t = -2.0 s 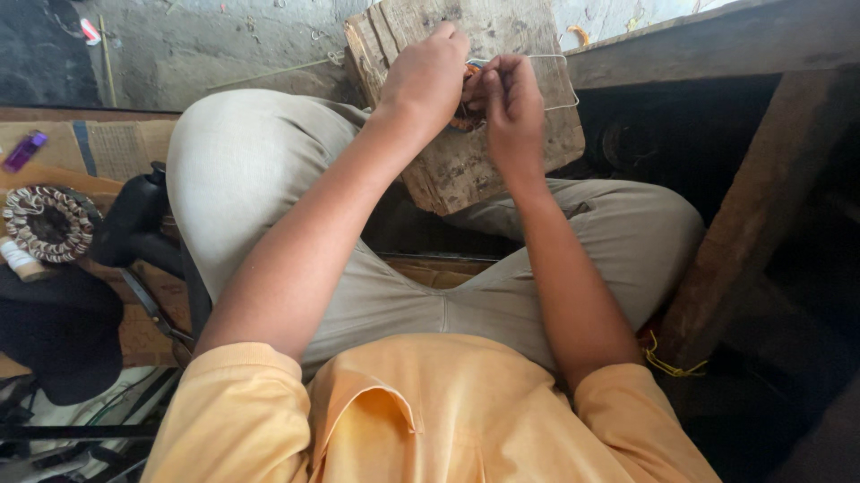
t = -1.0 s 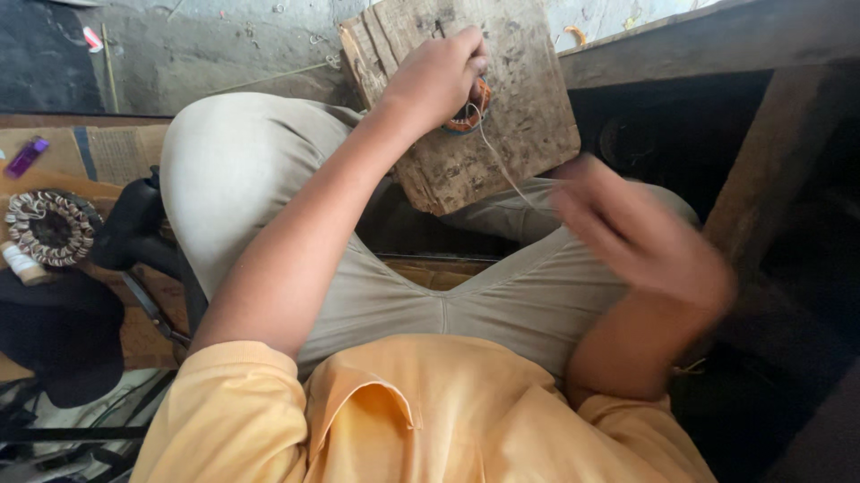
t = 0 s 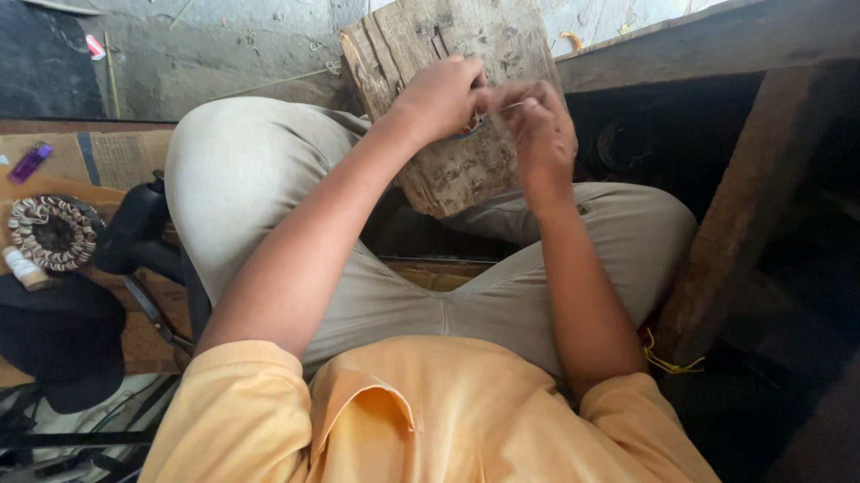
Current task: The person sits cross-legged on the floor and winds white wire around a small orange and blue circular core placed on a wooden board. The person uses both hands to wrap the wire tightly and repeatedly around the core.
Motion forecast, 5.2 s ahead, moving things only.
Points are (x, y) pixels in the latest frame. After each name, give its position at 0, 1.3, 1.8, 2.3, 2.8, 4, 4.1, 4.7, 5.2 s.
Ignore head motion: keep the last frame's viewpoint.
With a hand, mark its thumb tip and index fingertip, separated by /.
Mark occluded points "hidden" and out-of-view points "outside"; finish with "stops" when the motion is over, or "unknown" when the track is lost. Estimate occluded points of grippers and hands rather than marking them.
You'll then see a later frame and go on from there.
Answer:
white wire: (508, 106) (487, 119) (491, 116) (502, 144) (494, 150) (492, 144) (494, 137) (520, 102) (504, 120)
left hand: (480, 92)/(473, 91) (458, 114)/(476, 93) (456, 111)/(481, 64) (451, 94)/(470, 65) (463, 139)/(462, 65) (468, 75)/(462, 65) (470, 72)/(463, 63) (466, 65)/(457, 55) (465, 56)/(457, 48)
right hand: (528, 100)/(517, 113) (549, 90)/(518, 118) (510, 88)/(495, 117) (489, 31)/(480, 66) outside/(494, 21) outside/(509, 32) (538, 4)/(511, 29) (590, 156)/(562, 192) (576, 107)/(555, 126)

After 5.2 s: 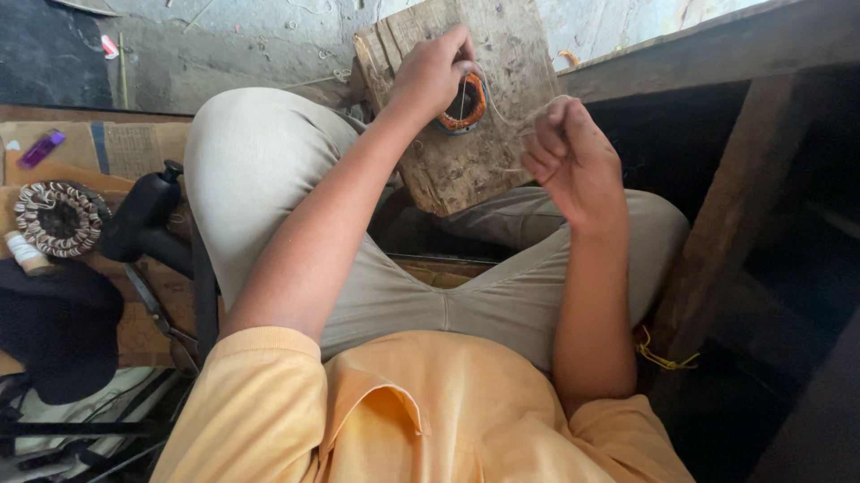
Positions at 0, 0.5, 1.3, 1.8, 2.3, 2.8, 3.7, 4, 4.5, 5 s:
white wire: (511, 122) (540, 87) (560, 88) (554, 82) (553, 81) (552, 82) (542, 80) stops
left hand: (474, 63)/(466, 56) (475, 58)/(469, 54) (468, 50)/(463, 46) (460, 47)/(455, 43) (462, 48)/(458, 43) (468, 53)/(464, 46) (468, 59)/(466, 51) stops
right hand: (580, 109)/(561, 127) (497, 144)/(503, 134) (487, 137)/(497, 134) (486, 130)/(492, 139) (491, 131)/(497, 139) (485, 134)/(486, 147) (468, 133)/(494, 111) (467, 133)/(478, 85) (460, 137)/(465, 107) (461, 123)/(463, 115)

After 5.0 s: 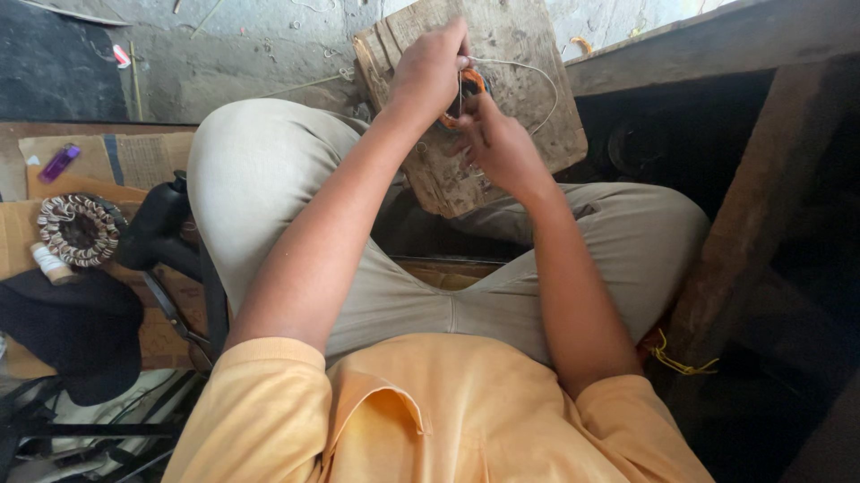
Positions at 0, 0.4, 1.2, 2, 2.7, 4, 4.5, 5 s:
white wire: (543, 72) (539, 70) (491, 171) (472, 131) (492, 135) (481, 127) (493, 151) (497, 160)
left hand: (466, 55)/(460, 49) (466, 54)/(461, 51) (490, 82)/(484, 76) (494, 93)/(488, 85) (476, 104)/(479, 98) (461, 110)/(469, 99) stops
right hand: (459, 121)/(462, 113) (483, 97)/(484, 97) (561, 185)/(558, 195) (474, 146)/(485, 155) (536, 110)/(511, 136) (500, 130)/(483, 141) (489, 104)/(484, 114) (495, 99)/(479, 114)

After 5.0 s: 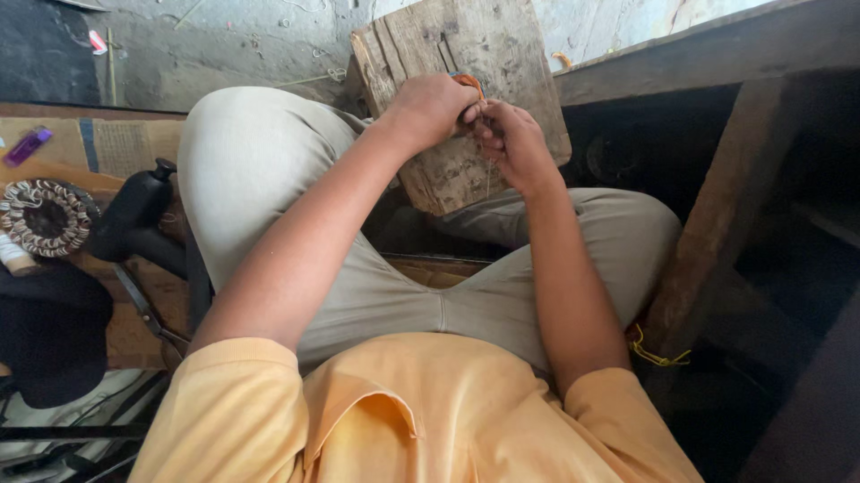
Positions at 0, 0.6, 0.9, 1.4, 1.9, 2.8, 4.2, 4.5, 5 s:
white wire: (489, 164) (494, 121) (528, 116) (521, 126) (537, 90) (549, 90) stops
left hand: (459, 118)/(461, 111) (473, 115)/(460, 106) (460, 106)/(458, 103) (464, 106)/(459, 104) (462, 104)/(457, 100) (461, 88)/(457, 88) (457, 88)/(452, 87) (448, 104)/(459, 98) (445, 106)/(458, 99)
right hand: (488, 105)/(472, 119) (530, 96)/(509, 101) (574, 135)/(553, 150) (585, 121)/(567, 149) (567, 119)/(596, 103) (499, 136)/(505, 130) (471, 129)/(476, 132) (470, 129)/(484, 128) (469, 121)/(479, 112)

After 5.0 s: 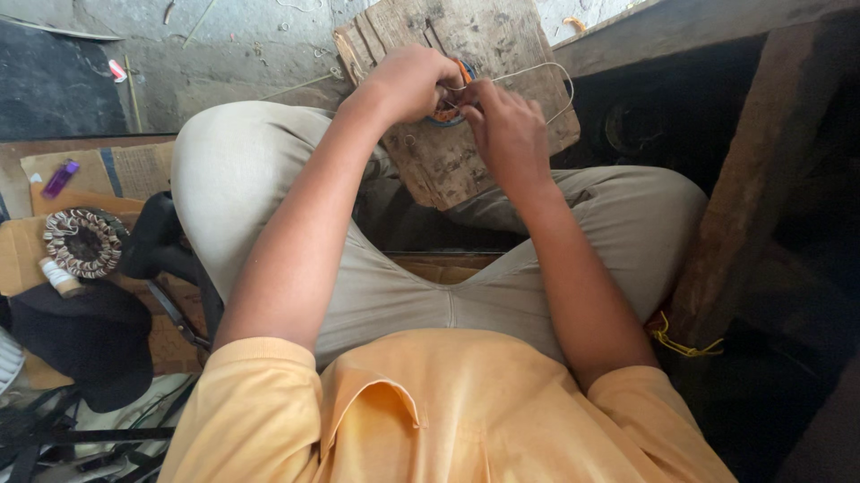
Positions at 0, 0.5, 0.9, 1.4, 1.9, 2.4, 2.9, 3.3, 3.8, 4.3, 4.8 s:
white wire: (551, 63) (551, 68) (555, 72) (552, 201) (503, 165) (492, 114) (486, 108) (483, 108) (480, 119) (482, 118) (479, 99)
left hand: (441, 94)/(455, 86) (434, 92)/(453, 86) (439, 91)/(455, 86) (436, 95)/(467, 92) (451, 94)/(461, 87) (452, 93)/(461, 87) (453, 95)/(459, 86) (455, 95)/(459, 84) (466, 124)/(461, 86) (468, 118)/(469, 94) (470, 101)/(467, 97)
right hand: (463, 109)/(472, 98) (459, 104)/(459, 94) (454, 96)/(458, 87) (587, 209)/(561, 204) (535, 157)/(552, 135) (510, 110)/(520, 118) (496, 104)/(504, 125) (554, 69)/(525, 98) (487, 115)/(498, 126) (494, 113)/(495, 133) (482, 79)/(474, 102)

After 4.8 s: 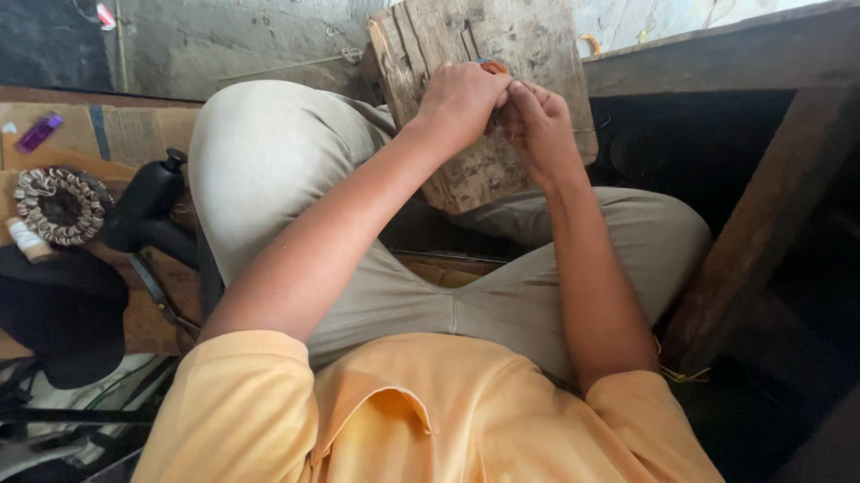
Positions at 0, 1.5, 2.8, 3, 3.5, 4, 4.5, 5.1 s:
small orange and blue circular core: (486, 91) (475, 106) (472, 84) (472, 85) (473, 86) (473, 104) (472, 110) (477, 111)
white wire: (508, 107) (531, 124) (566, 84) (569, 87) (573, 88) stops
left hand: (494, 108)/(492, 104) (486, 95)/(476, 95) (487, 51)/(478, 47) (485, 51)/(476, 47) (487, 53)/(477, 50) (486, 90)/(478, 82) (474, 112)/(468, 107) (477, 103)/(478, 93)
right hand: (513, 88)/(503, 110) (599, 104)/(587, 131) (522, 110)/(530, 107) (514, 110)/(521, 107) (503, 126)/(513, 124) (492, 135)/(500, 132) (489, 151)/(490, 137) (483, 137)/(500, 116)

